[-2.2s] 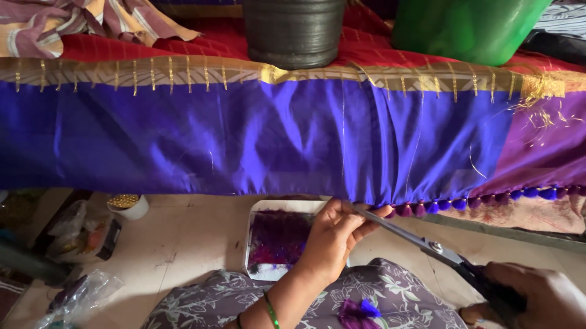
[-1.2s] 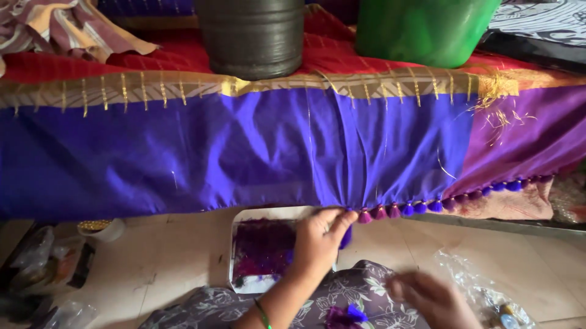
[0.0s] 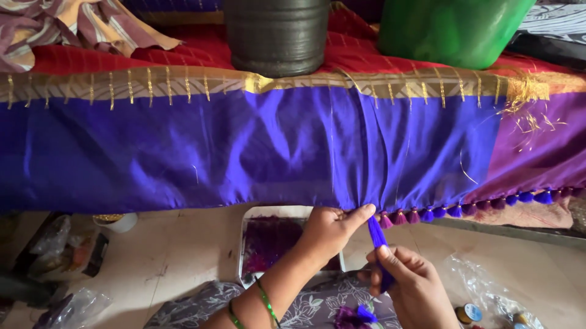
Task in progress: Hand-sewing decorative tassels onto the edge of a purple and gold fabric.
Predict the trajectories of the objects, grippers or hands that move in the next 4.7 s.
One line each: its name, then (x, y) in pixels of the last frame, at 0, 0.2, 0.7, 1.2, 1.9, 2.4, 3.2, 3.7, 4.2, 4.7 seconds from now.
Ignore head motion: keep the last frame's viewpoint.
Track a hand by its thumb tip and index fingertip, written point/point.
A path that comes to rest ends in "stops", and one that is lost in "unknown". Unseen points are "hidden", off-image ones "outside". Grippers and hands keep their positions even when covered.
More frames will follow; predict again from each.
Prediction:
blue plastic comb: hidden hidden hidden hidden outside (438, 233) (426, 237) hidden hidden hidden
long blue silk thread tassel: (379, 242) (387, 240) (359, 239) (367, 238) (358, 222) (357, 236) (358, 238) (360, 226) (357, 235) (362, 236)
left hand: (368, 209)/(371, 209) (360, 219)/(366, 215) (363, 222)/(373, 230) (362, 209)/(362, 207) (368, 196)/(372, 192) (367, 204)/(373, 216) (365, 203)/(369, 212) (366, 216)/(370, 224) (356, 227)/(352, 223) (364, 232)/(357, 230)
right hand: (386, 250)/(372, 258) (399, 244)/(381, 253) (360, 258)/(359, 246) (372, 214)/(367, 217) outside (440, 243)/(406, 212) (427, 242)/(398, 222) (407, 319)/(403, 294) (365, 213)/(356, 216) (378, 212)/(364, 210)

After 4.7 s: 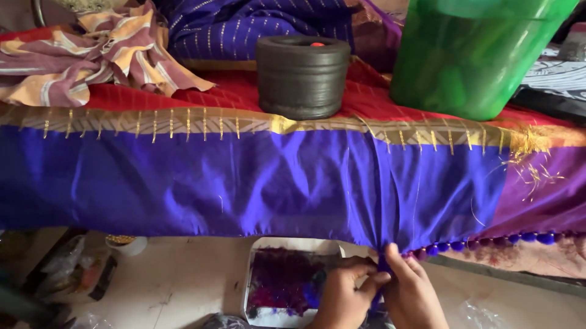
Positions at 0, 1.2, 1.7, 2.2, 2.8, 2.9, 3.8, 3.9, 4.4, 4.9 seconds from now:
long blue silk thread tassel: (381, 279) (376, 286) (378, 278) (377, 275) (379, 291) (378, 290) (376, 274) (376, 285) (377, 252) (369, 261)
thin gold thread strand: hidden (381, 277) hidden hidden hidden hidden hidden (398, 270) hidden hidden
left hand: (385, 275)/(377, 271) (384, 260)/(387, 264) (377, 254)/(384, 257) (376, 251)/(382, 255) (379, 262)/(388, 268) (379, 260)/(388, 266) (382, 258)/(383, 266) (386, 265)/(386, 272) (379, 259)/(383, 264) (382, 260)/(380, 254)
right hand: (397, 254)/(382, 251) (400, 290)/(398, 284) (444, 323)/(436, 317) (528, 297)/(517, 299) (378, 313)/(368, 264) (383, 323)/(376, 271) (403, 298)/(400, 288) (412, 270)/(411, 262) (374, 256)/(368, 243) (379, 242)/(374, 234)

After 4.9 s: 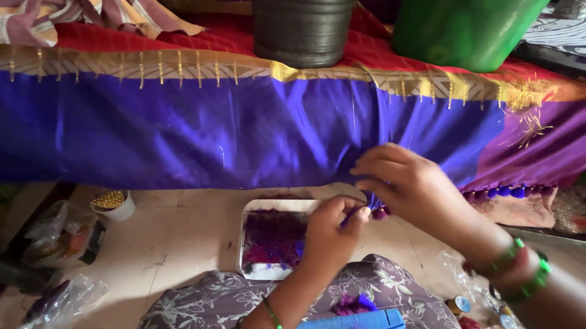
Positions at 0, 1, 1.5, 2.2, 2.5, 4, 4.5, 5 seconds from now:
long blue silk thread tassel: (352, 214) (347, 229) (345, 236) (340, 213) hidden (355, 223) (363, 227) (352, 225)
thin gold thread strand: hidden hidden (370, 217) hidden hidden (356, 204) (372, 207) (368, 206)
left hand: (365, 213)/(362, 207) (353, 212)/(355, 204) (357, 217)/(358, 213) (358, 208)/(354, 208) (365, 210)/(364, 204) (352, 203)/(346, 201) (371, 219)/(368, 215) (356, 213)/(352, 212)
right hand: (363, 193)/(358, 186) (359, 194)/(354, 192) (390, 228)/(385, 220) (360, 202)/(354, 195) (368, 195)/(365, 192) (368, 211)/(364, 208) (384, 217)/(381, 207) (373, 205)/(369, 191)

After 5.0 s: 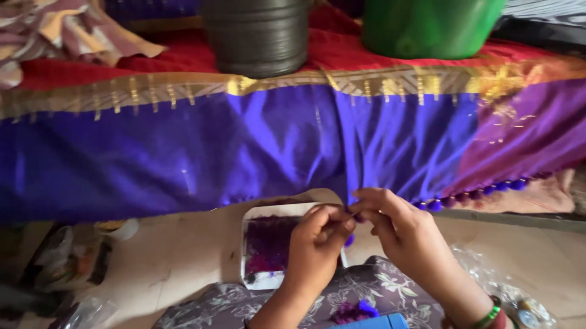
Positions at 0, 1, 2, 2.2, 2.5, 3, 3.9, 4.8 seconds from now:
left hand: (352, 223)/(347, 222) (346, 219)/(346, 220) (349, 231)/(345, 225) (356, 238)/(354, 232) (361, 234)/(354, 225) (342, 220)/(337, 213) (357, 227)/(355, 223) (359, 221)/(356, 216)
right hand: (367, 215)/(361, 200) (363, 214)/(361, 198) (364, 209)/(362, 204) (371, 201)/(374, 196) (364, 228)/(362, 224) (369, 221)/(365, 214) (370, 217)/(366, 208) (369, 228)/(365, 215)

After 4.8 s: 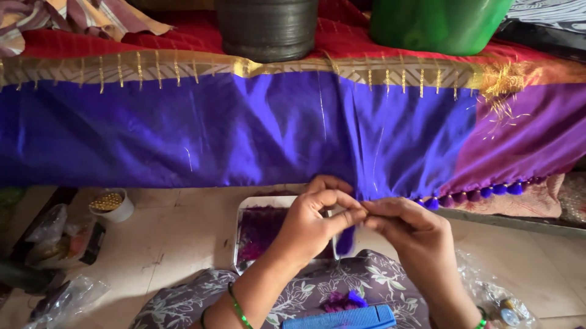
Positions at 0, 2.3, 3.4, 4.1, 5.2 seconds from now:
black-handled scissors: hidden hidden (426, 256) (489, 254) (490, 251)
long blue silk thread tassel: (346, 238) (346, 238) (346, 238) (349, 209) (341, 214)
thin gold thread strand: (364, 216) (369, 184) (339, 198) hidden hidden
left hand: (360, 213)/(357, 209) (357, 198)/(356, 199) (333, 208)/(329, 208) (365, 175)/(366, 177) (364, 185)/(365, 193)

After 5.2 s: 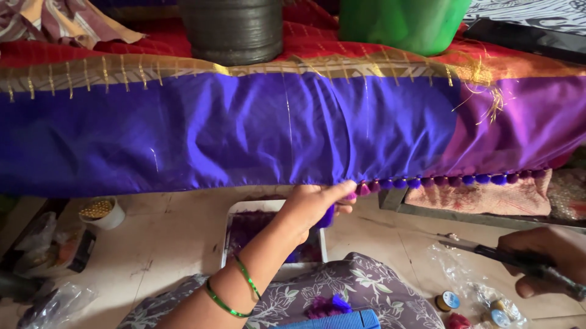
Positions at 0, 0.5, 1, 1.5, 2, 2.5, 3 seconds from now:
black-handled scissors: (481, 249) (464, 239) (461, 238) (464, 254) (492, 260) (474, 239) (407, 216)
left hand: (350, 187)/(352, 195) (360, 200)/(360, 197) (357, 197)/(355, 200) (355, 193)/(351, 193) (327, 155)/(366, 189) (338, 203)/(346, 204) (335, 214)/(345, 216)
right hand: (515, 296)/(523, 270) (491, 284)/(505, 261) (500, 284)/(512, 262) (502, 301)/(512, 277) (537, 316)/(535, 288) (499, 283)/(492, 253) (434, 265)/(433, 228)

